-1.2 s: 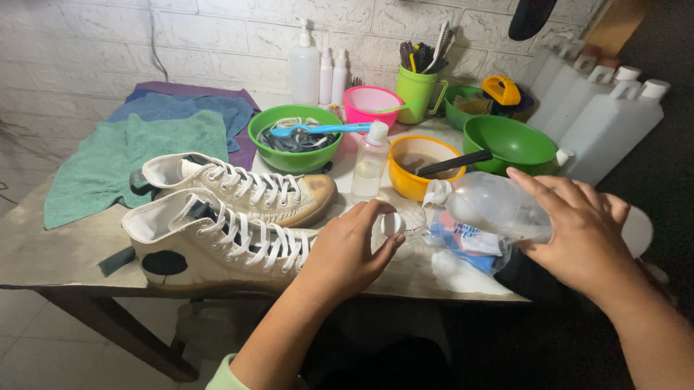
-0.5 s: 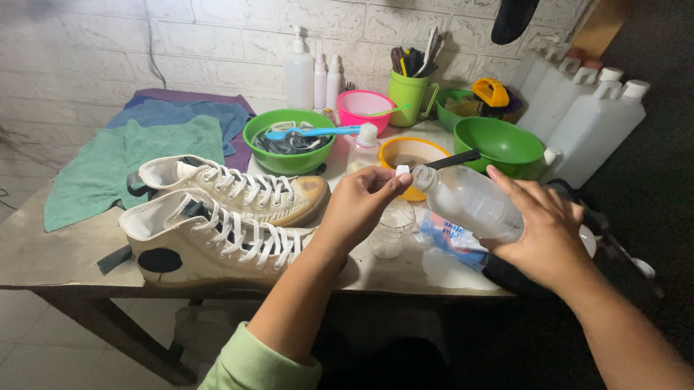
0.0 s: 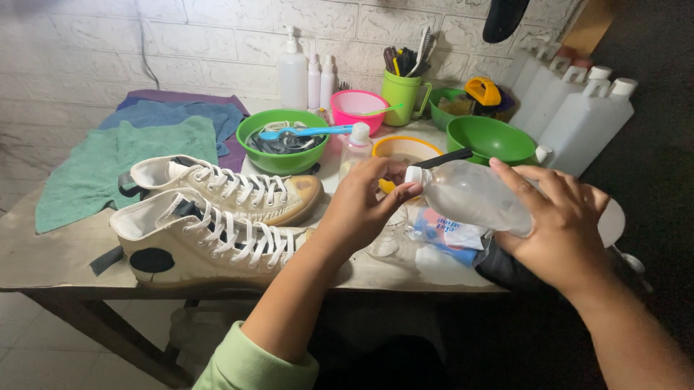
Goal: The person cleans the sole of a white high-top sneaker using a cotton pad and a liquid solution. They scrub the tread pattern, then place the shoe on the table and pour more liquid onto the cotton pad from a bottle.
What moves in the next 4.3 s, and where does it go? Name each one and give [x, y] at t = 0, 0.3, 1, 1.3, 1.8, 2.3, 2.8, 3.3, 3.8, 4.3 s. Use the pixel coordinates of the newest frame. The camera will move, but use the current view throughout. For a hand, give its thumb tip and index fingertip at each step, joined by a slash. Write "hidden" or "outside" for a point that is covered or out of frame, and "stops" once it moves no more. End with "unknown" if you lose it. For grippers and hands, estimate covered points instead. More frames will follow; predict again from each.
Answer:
large translucent plastic bottle: [483, 197] [485, 196] [533, 199] [664, 165] [644, 156] [638, 154] [611, 152] [610, 166] stops
white bottle cap: [413, 175] [410, 179] [484, 168] outside outside [684, 81] [663, 84] [687, 83] hidden hidden
black cloth: [507, 268] [507, 268] [507, 268] [507, 268] [545, 226] [516, 236] [531, 242] [531, 227] stops
left hand: [417, 187]/[406, 179] [415, 181]/[393, 193] [460, 212]/[454, 161] [531, 268]/[558, 235] [593, 286]/[586, 257] [534, 240]/[536, 234] [558, 257]/[555, 229] [510, 292]/[524, 265] [429, 233]/[412, 207] [405, 238]/[398, 229]
right hand: [497, 231]/[496, 165] [499, 228]/[494, 166] [531, 245]/[560, 165] [616, 184]/outside [604, 164]/outside [599, 164]/outside [578, 177]/[655, 161] [539, 152]/[591, 106] [403, 82]/[395, 73] [399, 78]/[395, 73]

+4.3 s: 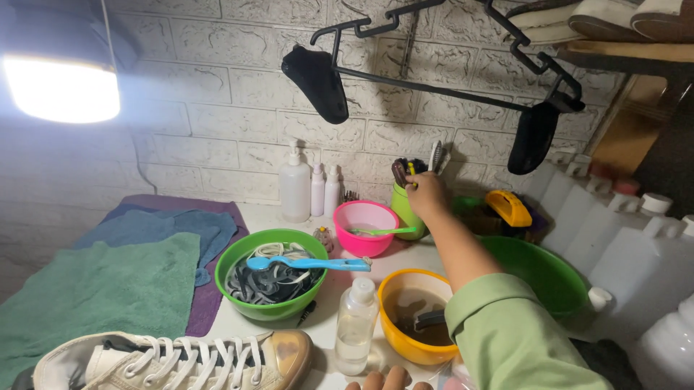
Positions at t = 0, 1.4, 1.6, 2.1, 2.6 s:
yellow-handled brush: [412, 173] [459, 380] [443, 362] outside outside
left hand: outside outside/[375, 358] outside/[386, 375] outside/[367, 386] outside
right hand: [409, 186]/[405, 180] outside [419, 385]/outside [402, 381]/outside [423, 383]/outside

